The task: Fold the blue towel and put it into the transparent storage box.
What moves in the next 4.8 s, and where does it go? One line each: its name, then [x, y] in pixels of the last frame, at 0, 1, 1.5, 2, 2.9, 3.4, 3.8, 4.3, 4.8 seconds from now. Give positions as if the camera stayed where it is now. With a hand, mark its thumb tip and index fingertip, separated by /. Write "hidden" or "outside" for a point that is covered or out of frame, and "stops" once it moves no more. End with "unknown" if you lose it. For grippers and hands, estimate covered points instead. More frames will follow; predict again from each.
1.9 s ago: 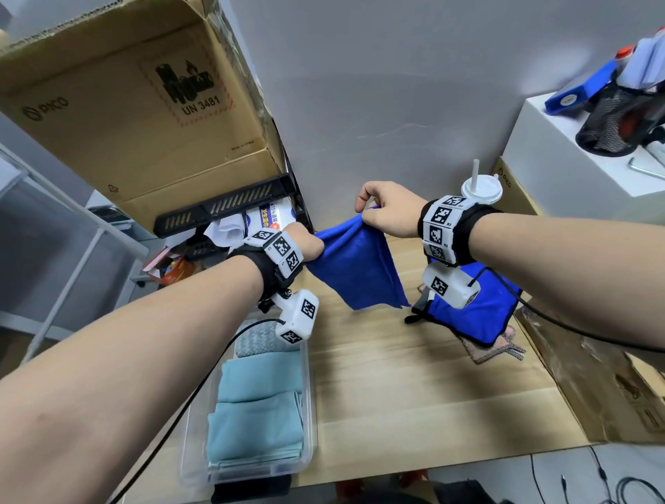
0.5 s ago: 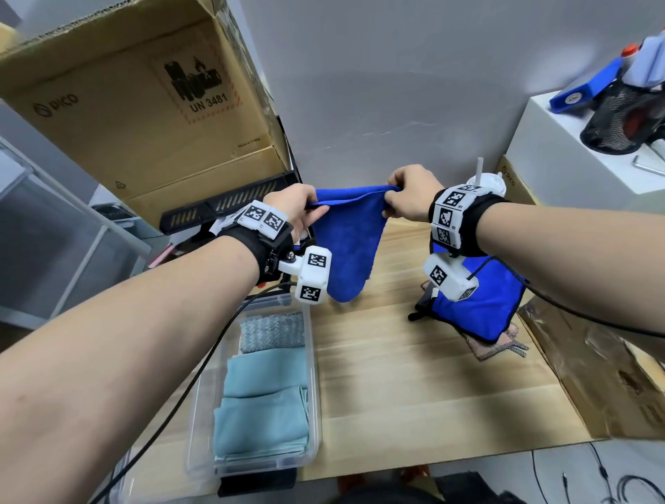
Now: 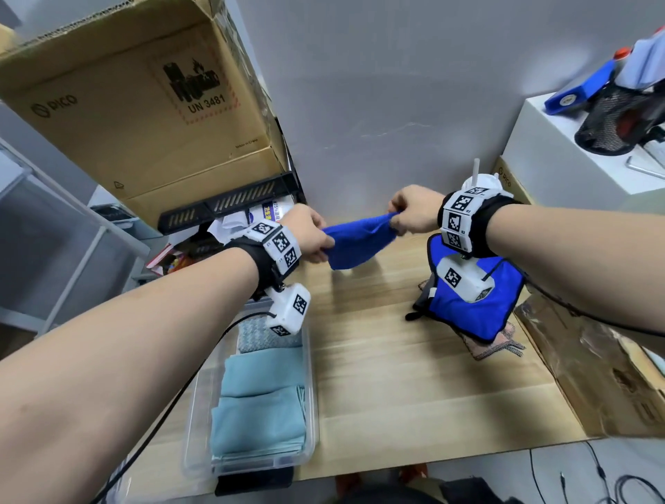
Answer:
plain blue towel: [359, 240] [381, 345] [376, 338] [379, 335] [379, 337] [379, 349] [361, 298] [257, 307] [250, 334]
left hand: [330, 248]/[327, 242] [348, 329]/[348, 327] [373, 387]/[366, 370] [371, 372]/[365, 363] [362, 331]/[351, 322] [363, 339]/[358, 338] [347, 291]/[367, 284] [243, 297]/[246, 297] [249, 329]/[240, 324]
right hand: [398, 225]/[393, 228] [395, 315]/[386, 313] [407, 383]/[390, 357] [394, 341]/[397, 340] [384, 341]/[385, 321] [388, 357]/[395, 352] [363, 301]/[364, 292] [284, 296]/[280, 294] [283, 328]/[276, 322]

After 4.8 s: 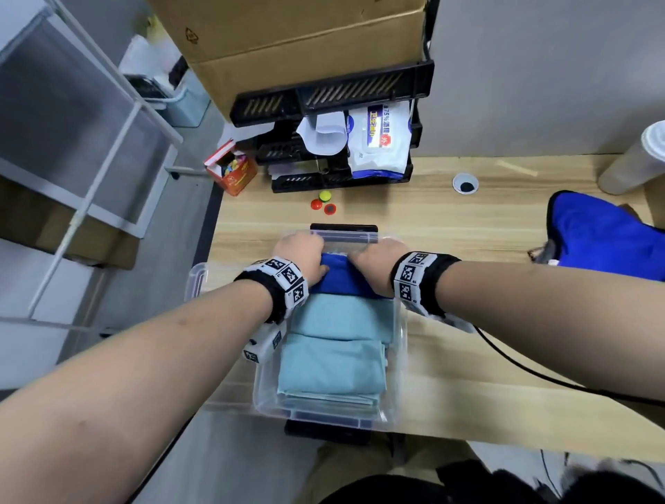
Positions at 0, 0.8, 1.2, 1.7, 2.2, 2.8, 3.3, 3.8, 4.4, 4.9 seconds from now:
plain blue towel: [341, 276] [357, 274] [387, 280] stops
blue towel with black trim and gray back: [606, 236] [606, 236] [606, 236] [606, 236] [629, 258] [589, 251] [529, 195] [501, 208] [515, 248] [520, 231]
left hand: [327, 265]/[316, 257] [337, 274]/[334, 279] [435, 206]/[436, 206] [501, 274]/[493, 276] [480, 287]/[475, 288] [565, 232]/[555, 212] [498, 132]/[478, 152] [434, 144]/[414, 157] [540, 159]/[500, 189] [553, 153]/[542, 178]
right hand: [372, 273]/[361, 264] [378, 293]/[374, 290] [458, 231]/[442, 220] [590, 321]/[589, 286] [585, 298]/[572, 290] [589, 192]/[608, 193] [560, 193]/[577, 165] [609, 177]/[600, 177] [551, 178]/[557, 180] [565, 157]/[550, 171]

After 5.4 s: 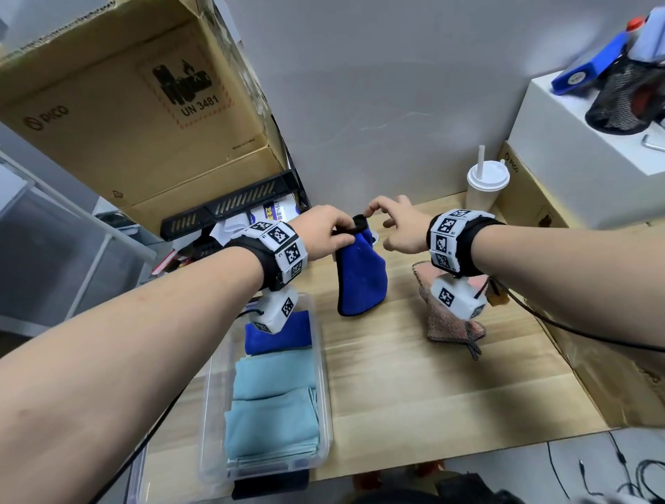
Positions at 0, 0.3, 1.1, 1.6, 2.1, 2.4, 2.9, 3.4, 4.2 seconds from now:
blue towel with black trim and gray back: [361, 272] [359, 283] [354, 243] [357, 246] [384, 340] [384, 335] [382, 332] [376, 325] [393, 337]
left hand: [350, 236]/[347, 242] [344, 240]/[344, 245] [315, 217]/[310, 222] [322, 251]/[314, 252] [351, 364]/[348, 361] [342, 326]/[344, 330] [366, 352]/[362, 347] [379, 378]/[369, 354] [375, 325]/[365, 333]
right hand: [388, 244]/[367, 222] [382, 262]/[380, 254] [383, 201]/[376, 205] [389, 225]/[388, 228] [415, 338]/[421, 339] [399, 310]/[407, 311] [392, 337]/[387, 327] [403, 340]/[399, 339] [420, 334]/[410, 318]

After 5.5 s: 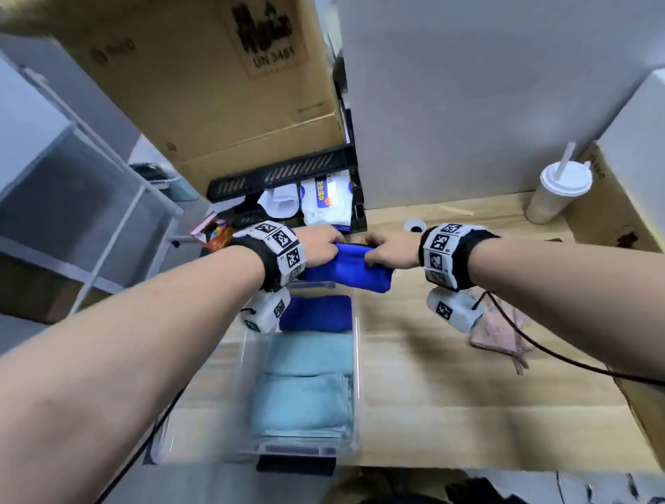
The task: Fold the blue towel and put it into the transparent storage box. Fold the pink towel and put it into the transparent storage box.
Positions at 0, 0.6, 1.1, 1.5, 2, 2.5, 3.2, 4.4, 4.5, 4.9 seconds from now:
blue towel with black trim and gray back: [351, 268] [307, 345] [308, 342] [310, 342] [317, 341] stops
salmon-pink towel with gray edging: [499, 330] [499, 330] [499, 330] [499, 330] [499, 330] [498, 295] [483, 289] [453, 218] [450, 224] [455, 235]
left hand: [325, 250]/[336, 255] [282, 335]/[290, 325] [295, 337]/[295, 339] [300, 326]/[298, 328] [401, 259]/[400, 265] [441, 317]/[434, 317] [442, 273]/[445, 266] [430, 196]/[417, 219] [433, 202]/[424, 222] [421, 216]/[426, 228]
right hand: [364, 264]/[367, 260] [327, 332]/[327, 325] [326, 342]/[330, 340] [323, 334]/[326, 335] [471, 273]/[475, 276] [495, 321]/[495, 312] [467, 263]/[467, 251] [433, 194]/[454, 213] [428, 199]/[440, 216] [436, 210]/[441, 224]

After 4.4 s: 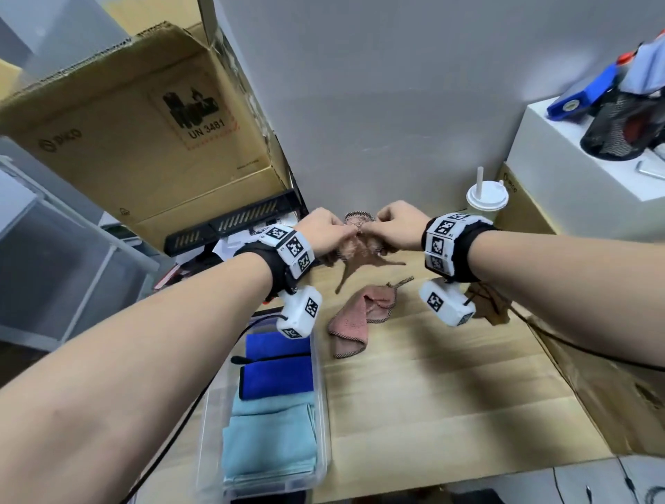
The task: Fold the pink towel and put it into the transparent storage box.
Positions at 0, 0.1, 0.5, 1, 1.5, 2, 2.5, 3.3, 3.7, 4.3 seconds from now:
salmon-pink towel with gray edging: [361, 249] [360, 254] [365, 262] [365, 270] [376, 275] [373, 264] [405, 305] [413, 378] [413, 381] [406, 363]
left hand: [357, 230]/[348, 251] [360, 235]/[355, 253] [352, 248]/[356, 258] [359, 242]/[366, 255] [345, 269]/[351, 255] [355, 235]/[351, 233] [384, 312]/[375, 307] [379, 355]/[376, 342] [412, 417]/[403, 378] [388, 358]/[384, 350]
right hand: [360, 227]/[380, 242] [358, 232]/[369, 245] [365, 241]/[371, 252] [353, 264]/[367, 250] [370, 256]/[364, 238] [395, 234]/[396, 228] [428, 301]/[431, 292] [421, 340]/[422, 324] [430, 413]/[415, 375] [421, 351]/[416, 342]

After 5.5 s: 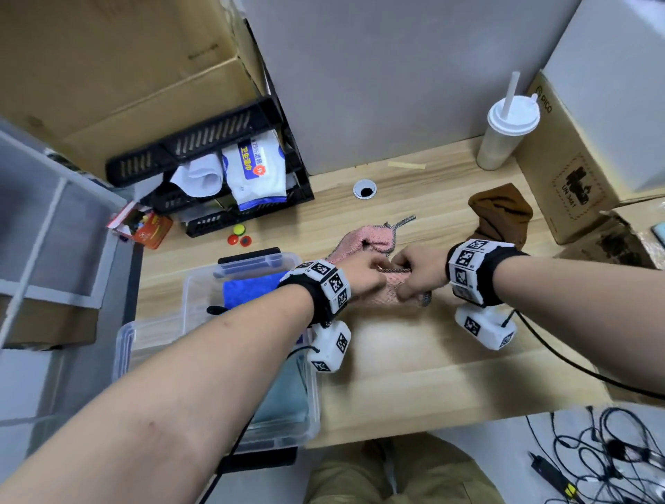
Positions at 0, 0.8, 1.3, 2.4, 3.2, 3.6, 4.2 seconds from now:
salmon-pink towel with gray edging: [393, 288] [237, 369] [253, 368] [271, 363] stops
left hand: [380, 279]/[389, 269] [214, 364]/[217, 347] [236, 360]/[230, 351] [357, 279]/[349, 279] [370, 267]/[374, 268] [386, 267]/[374, 267] [358, 194]/[361, 160]
right hand: [397, 296]/[398, 280] [257, 352]/[250, 342] [268, 349]/[266, 340] [392, 290]/[367, 296] [400, 274]/[390, 270] [400, 279]/[390, 266] [354, 171]/[348, 188]

